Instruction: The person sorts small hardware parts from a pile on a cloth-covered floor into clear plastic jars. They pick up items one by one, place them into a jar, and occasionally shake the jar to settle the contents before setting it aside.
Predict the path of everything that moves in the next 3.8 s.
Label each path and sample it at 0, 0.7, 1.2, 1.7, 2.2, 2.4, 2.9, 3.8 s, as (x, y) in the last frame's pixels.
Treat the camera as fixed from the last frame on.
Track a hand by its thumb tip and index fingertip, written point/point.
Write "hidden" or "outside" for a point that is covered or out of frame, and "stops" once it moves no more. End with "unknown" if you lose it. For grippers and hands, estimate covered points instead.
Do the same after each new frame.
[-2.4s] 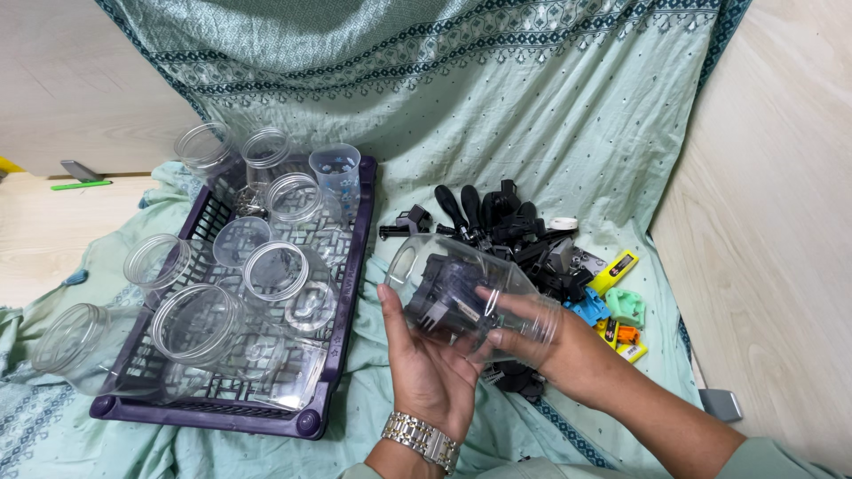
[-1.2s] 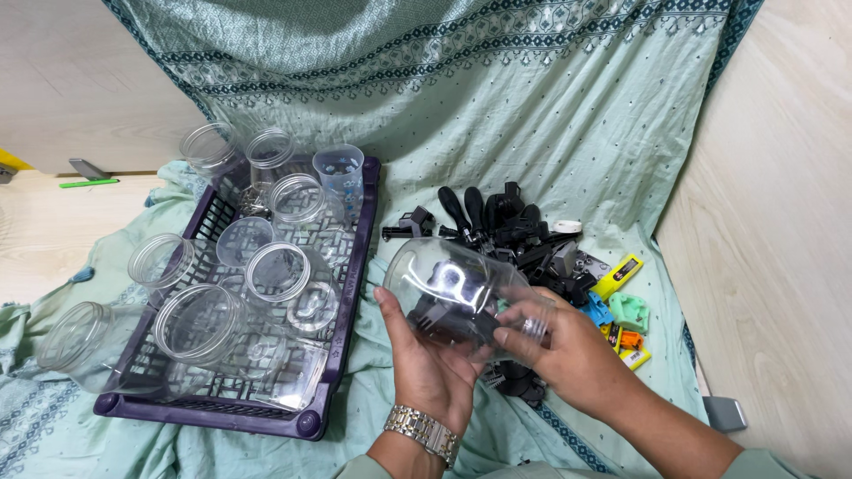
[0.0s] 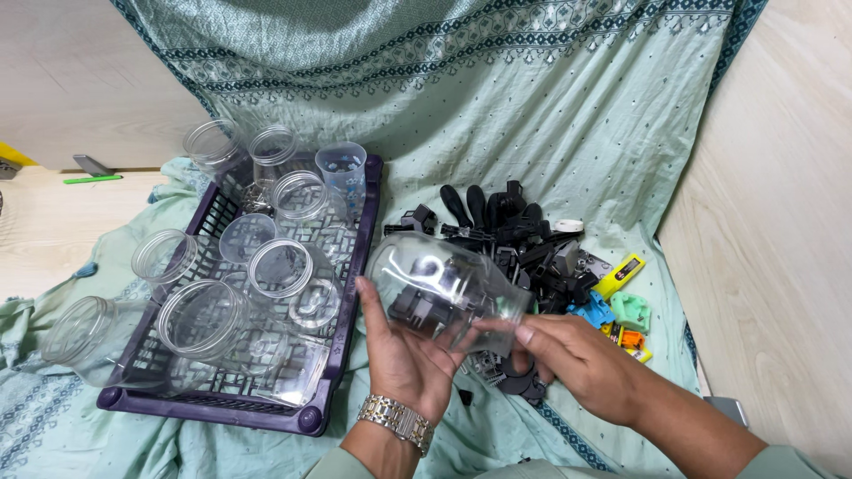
clear plastic jar with tapered neck: (447, 293) (487, 297) (498, 292) (501, 288) (421, 295) (406, 289) (424, 289) (471, 288)
flat black plastic bar: hidden hidden hidden (520, 297) (529, 302) (541, 290) hidden hidden
left hand: (354, 281)/(428, 275) (403, 276)/(464, 270) (414, 271)/(472, 263) (420, 274)/(465, 276) (339, 294)/(399, 306) (322, 296)/(383, 307) (342, 296)/(401, 302) (386, 274)/(449, 268)
right hand: (518, 330)/(472, 321) (502, 337)/(517, 315) (523, 333)/(518, 287) (541, 316)/(539, 309) (556, 293)/(571, 316) (574, 278)/(579, 305) (523, 320)/(516, 318) (488, 332)/(488, 277)

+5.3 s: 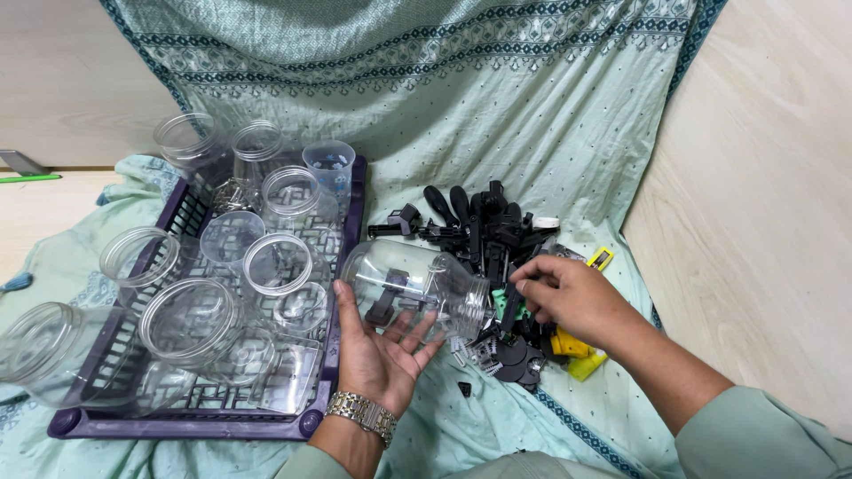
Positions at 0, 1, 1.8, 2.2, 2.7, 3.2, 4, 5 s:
clear plastic jar with tapered neck: (413, 289) (472, 269) (465, 276) (410, 260) (442, 266) (461, 270) (449, 264) (402, 252)
black plastic latch with metal tip: hidden hidden (474, 308) (512, 288) hidden hidden hidden hidden
black plastic latch piece: hidden hidden hidden (397, 277) (425, 275) (463, 294) (471, 301) (526, 320)
left hand: (335, 286)/(383, 293) (415, 250)/(439, 251) (389, 254)/(428, 277) (337, 249)/(379, 269) (368, 243)/(398, 271) (424, 253)/(415, 246) (392, 235)/(406, 242) (327, 232)/(357, 251)
right hand: (520, 287)/(513, 285) (478, 311)/(476, 299) (490, 323)/(494, 316) (547, 291)/(538, 299) (510, 298)/(499, 295) (484, 331)/(482, 283) (485, 338)/(453, 291) (518, 334)/(517, 327)

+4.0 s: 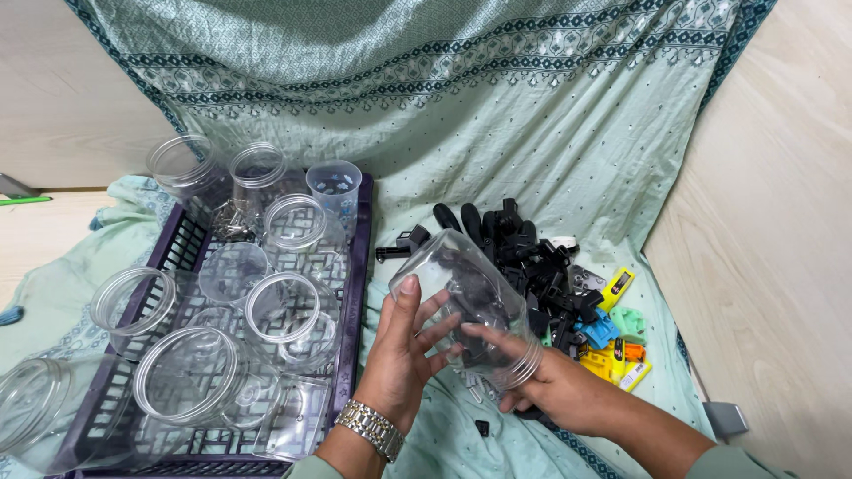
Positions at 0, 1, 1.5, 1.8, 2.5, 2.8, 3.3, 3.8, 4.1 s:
clear plastic jar with tapered neck: (465, 306) (413, 291) (458, 318) (444, 326) (534, 286) (516, 323) (455, 358) (82, 140) (105, 146)
black plastic latch piece: (487, 341) (546, 358) hidden hidden hidden hidden hidden hidden hidden
left hand: (404, 281)/(416, 276) (332, 279)/(363, 287) (361, 283)/(423, 297) (355, 288)/(414, 295) (463, 309)/(421, 256) (520, 380)/(478, 258) (477, 414)/(428, 287) (124, 159)/outside (139, 177)/(22, 142)
right hand: (504, 383)/(467, 328) (538, 374)/(535, 363) (560, 302)/(552, 288) (517, 351)/(503, 305) (574, 317)/(586, 238) (537, 362)/(526, 264) (558, 325)/(541, 307) (541, 354)/(525, 346) (538, 372)/(520, 359)

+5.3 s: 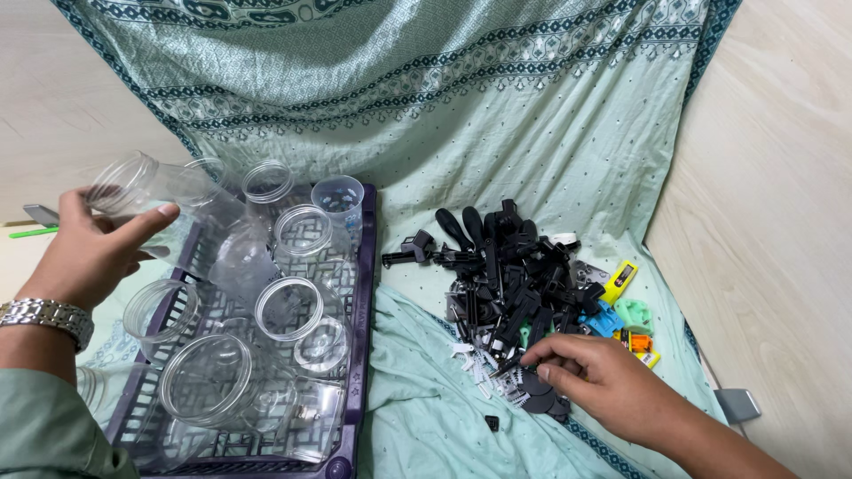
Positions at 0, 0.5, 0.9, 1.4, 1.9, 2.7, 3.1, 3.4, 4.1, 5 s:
clear plastic jar with tapered neck: (176, 213) (135, 221) (202, 254) stops
clear jar of metal screws: (222, 200) (222, 200) (222, 200) (225, 204) (205, 178) (503, 269) (518, 323) (477, 338) (410, 270) (431, 291)
left hand: (170, 217)/(99, 200) (144, 217)/(65, 209) (219, 259)/(156, 222) (217, 192)/(166, 168) (211, 185)/(169, 182) (490, 323)/(473, 287) (435, 316)/(435, 323) (393, 314)/(450, 320) (410, 324)/(400, 340) (400, 292)/(383, 276)
right hand: (536, 371)/(526, 366) (545, 367)/(530, 356) (541, 370)/(528, 360) (541, 364)/(528, 354) (534, 364)/(521, 354) (523, 292)/(521, 252) (569, 331)/(551, 300) (538, 348)/(527, 308) (492, 248)/(482, 216) (452, 309)/(455, 301)

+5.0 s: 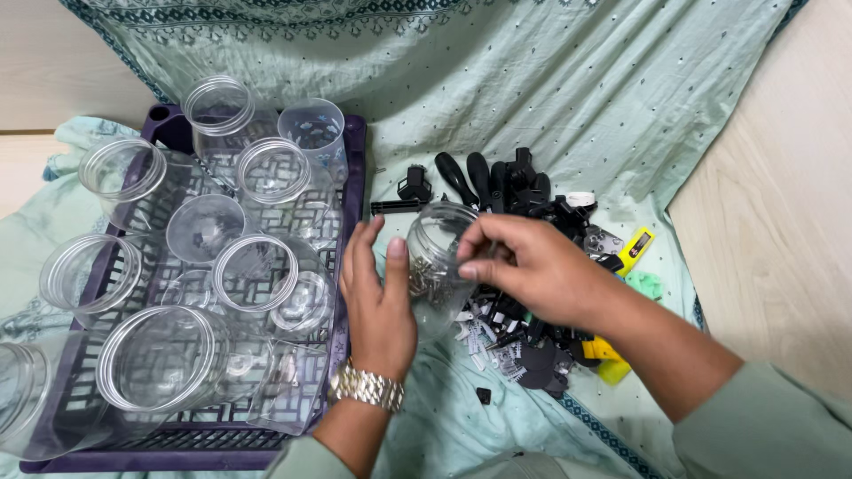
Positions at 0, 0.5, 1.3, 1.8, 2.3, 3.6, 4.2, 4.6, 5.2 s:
clear jar of metal screws: (442, 255) (470, 315) (467, 311) (464, 372) (466, 380) (463, 304) (463, 310) (461, 319) (430, 326)
left hand: (404, 253)/(383, 230) (409, 184)/(402, 177) (403, 179)/(400, 174) (411, 144)/(407, 137) (474, 230)/(456, 239) (424, 291)/(455, 286) (424, 303)/(446, 285) (421, 305)/(457, 303) (363, 309)/(425, 306)
right hand: (466, 277)/(469, 268) (493, 368)/(489, 355) (478, 367)/(462, 348) (492, 432)/(475, 416) (502, 443)/(482, 424) (489, 349)/(487, 282) (476, 368)/(468, 331) (480, 357)/(483, 349) (517, 334)/(509, 317)

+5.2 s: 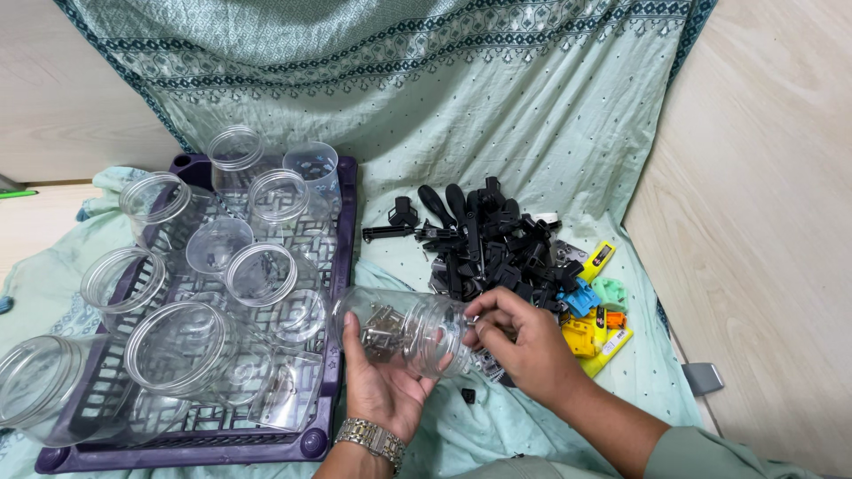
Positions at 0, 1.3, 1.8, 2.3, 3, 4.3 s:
clear jar of metal screws: (406, 331) (410, 341) (424, 316) (425, 310) (414, 353) (420, 328)
small metal screw: (471, 321) (395, 277) (395, 277) (395, 277) (395, 277) hidden
left hand: (344, 314)/(404, 317) (347, 325)/(411, 332) (382, 305)/(410, 301) (380, 302)/(413, 291) (372, 327)/(413, 343) (388, 311)/(400, 317)
right hand: (480, 330)/(473, 316) (466, 335)/(467, 326) (439, 354)/(433, 341) (442, 350)/(448, 337) (472, 272)/(473, 282) (445, 381)/(423, 333)

